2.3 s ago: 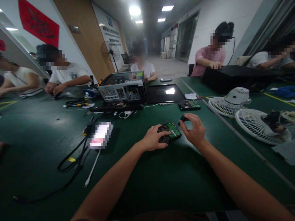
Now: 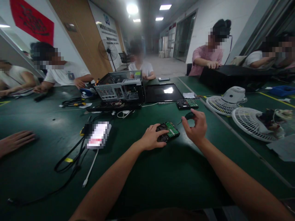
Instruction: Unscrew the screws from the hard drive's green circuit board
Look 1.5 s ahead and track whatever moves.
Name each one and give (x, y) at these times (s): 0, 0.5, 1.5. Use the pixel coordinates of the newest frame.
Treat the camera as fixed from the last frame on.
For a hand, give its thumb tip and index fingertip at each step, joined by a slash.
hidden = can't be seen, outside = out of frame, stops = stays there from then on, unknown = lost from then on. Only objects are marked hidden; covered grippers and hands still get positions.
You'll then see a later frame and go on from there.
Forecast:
right hand: (184, 119)/(191, 109) (187, 120)/(188, 116) (186, 120)/(187, 119)

